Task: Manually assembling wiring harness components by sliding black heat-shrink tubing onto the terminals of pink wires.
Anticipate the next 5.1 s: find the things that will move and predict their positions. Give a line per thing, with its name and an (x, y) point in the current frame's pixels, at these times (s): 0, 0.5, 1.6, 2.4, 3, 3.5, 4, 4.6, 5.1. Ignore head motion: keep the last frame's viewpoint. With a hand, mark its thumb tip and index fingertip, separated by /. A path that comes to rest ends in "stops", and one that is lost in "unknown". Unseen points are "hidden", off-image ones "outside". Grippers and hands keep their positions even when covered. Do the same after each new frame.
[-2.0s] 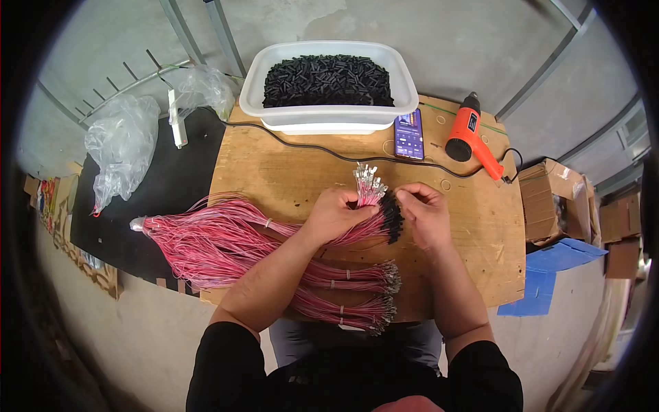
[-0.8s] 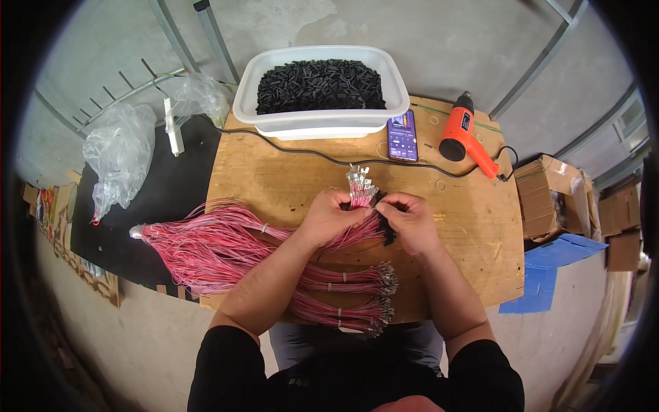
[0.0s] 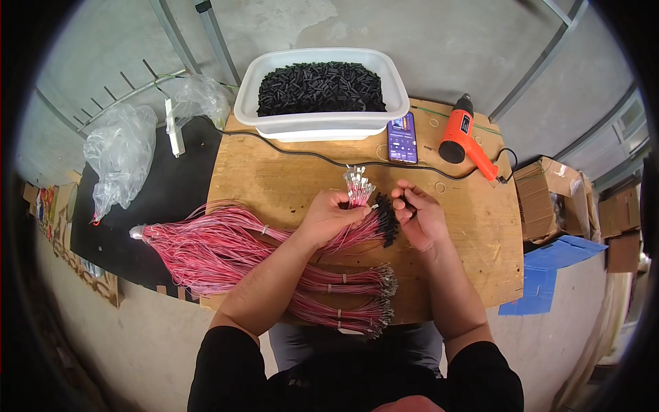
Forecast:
black heat-shrink sleeve: (403, 197) (411, 191) (396, 196) (382, 203) (380, 203) (380, 205) (381, 203) (380, 207) (378, 208)
right hand: (409, 187)/(402, 183) (417, 183)/(408, 177) (405, 189)/(398, 182) (387, 203)/(385, 196) (386, 204)/(383, 197) (385, 203)/(383, 199) (388, 200)/(385, 197) (391, 198)/(383, 200) (387, 201)/(381, 201)

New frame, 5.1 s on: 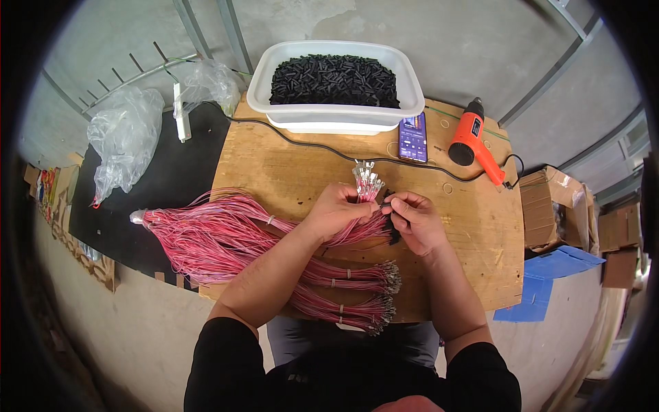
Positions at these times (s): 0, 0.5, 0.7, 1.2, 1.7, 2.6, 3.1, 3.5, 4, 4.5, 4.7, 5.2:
black heat-shrink sleeve: hidden hidden hidden hidden hidden (415, 191) (411, 192) (408, 190) (390, 198) (389, 202) stops
right hand: (396, 198)/(389, 198) (400, 196)/(399, 192) (392, 200)/(391, 197) (389, 202)/(389, 202) (389, 203)/(389, 202) (414, 192)/(411, 183) (418, 187)/(410, 180) (414, 188)/(408, 182) (395, 201)/(394, 193) (394, 204)/(393, 196) stops

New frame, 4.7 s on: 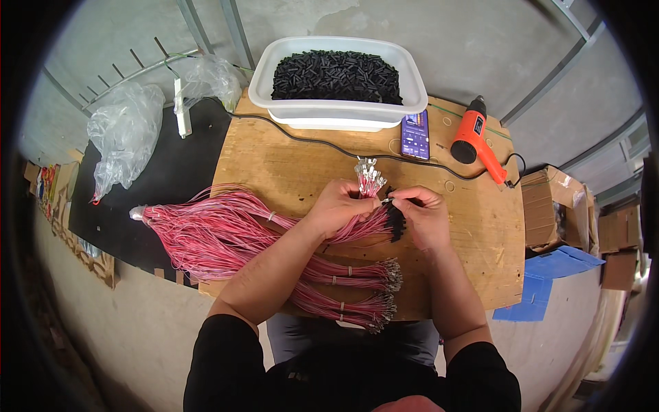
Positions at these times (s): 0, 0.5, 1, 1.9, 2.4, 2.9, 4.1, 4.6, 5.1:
black heat-shrink sleeve: hidden hidden hidden hidden hidden hidden (424, 184) (397, 192) (391, 196)
right hand: (396, 202)/(395, 194) (395, 203)/(393, 196) (407, 191)/(399, 190) (399, 195)/(392, 196) (402, 192)/(398, 189) (401, 193)/(398, 191) (432, 180)/(427, 175) (405, 192)/(399, 187) (396, 200)/(394, 192)

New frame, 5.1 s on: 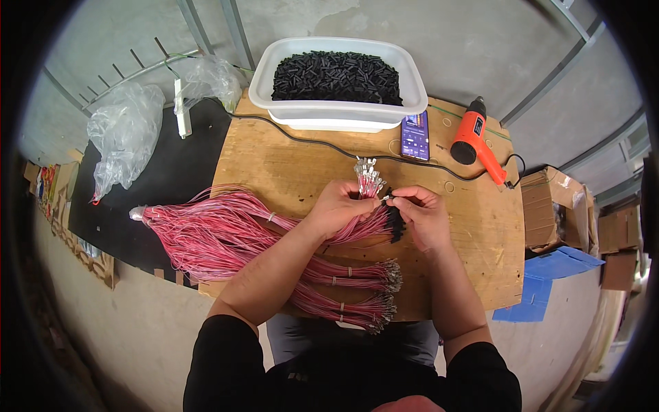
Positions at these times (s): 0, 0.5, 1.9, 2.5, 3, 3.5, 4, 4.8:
black heat-shrink sleeve: hidden hidden hidden hidden hidden hidden (417, 189) (399, 191)
left hand: (378, 202)/(377, 203) (379, 207)/(380, 207) (378, 205)/(377, 207) (380, 207)/(379, 206) (384, 215)/(383, 208) (379, 205)/(378, 207) stops
right hand: (396, 200)/(395, 193) (398, 198)/(395, 191) (406, 192)/(398, 195) (403, 193)/(397, 194) (397, 199)/(395, 193) (402, 200)/(399, 195) (423, 184)/(418, 177) (409, 191)/(402, 188)

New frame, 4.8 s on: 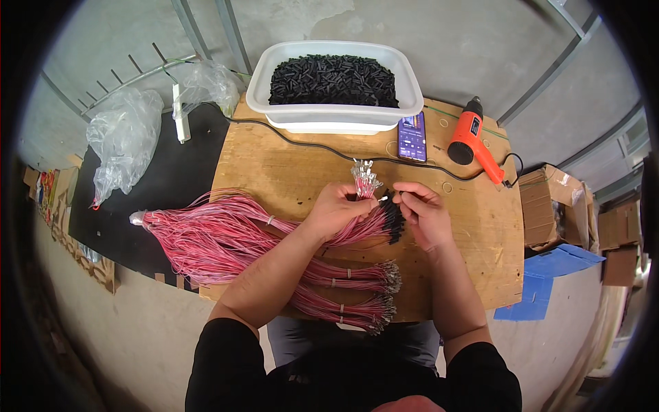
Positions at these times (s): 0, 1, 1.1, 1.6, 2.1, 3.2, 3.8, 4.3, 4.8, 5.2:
black heat-shrink sleeve: (396, 193) (392, 198) (392, 199) (389, 202) (392, 200) (388, 203) hidden hidden hidden hidden
left hand: (375, 203)/(374, 204) (376, 205)/(376, 206) (376, 205)/(376, 205) (377, 206)/(377, 205) (375, 205)/(375, 207) (375, 207)/(373, 210) (378, 206)/(377, 203) (380, 216)/(379, 205) (378, 208)/(380, 205) (378, 209)/(378, 205)
right hand: (406, 192)/(400, 189) (396, 198)/(392, 190) (396, 198)/(393, 191) (395, 199)/(391, 196) (403, 193)/(396, 194) (400, 196)/(390, 196) (409, 189)/(403, 187) (395, 201)/(393, 189) (398, 198)/(395, 194) (394, 201)/(391, 199)

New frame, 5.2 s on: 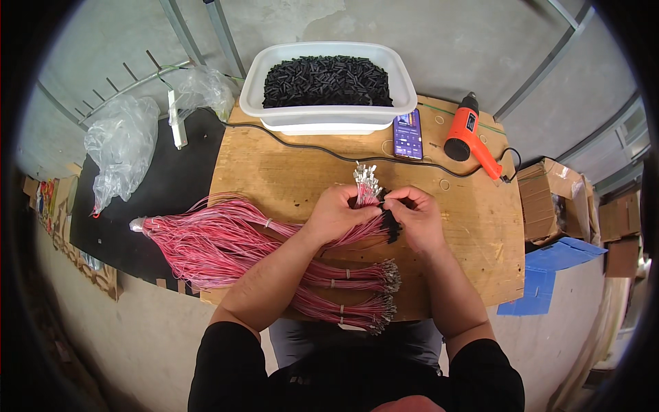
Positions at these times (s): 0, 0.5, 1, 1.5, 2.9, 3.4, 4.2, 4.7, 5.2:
black heat-shrink sleeve: hidden hidden hidden (417, 182) (388, 200) (387, 202) stops
right hand: (390, 200)/(387, 198) (388, 203)/(386, 200) (388, 203)/(385, 199) (420, 181)/(417, 175) (392, 200)/(389, 193) (391, 200)/(389, 195) stops

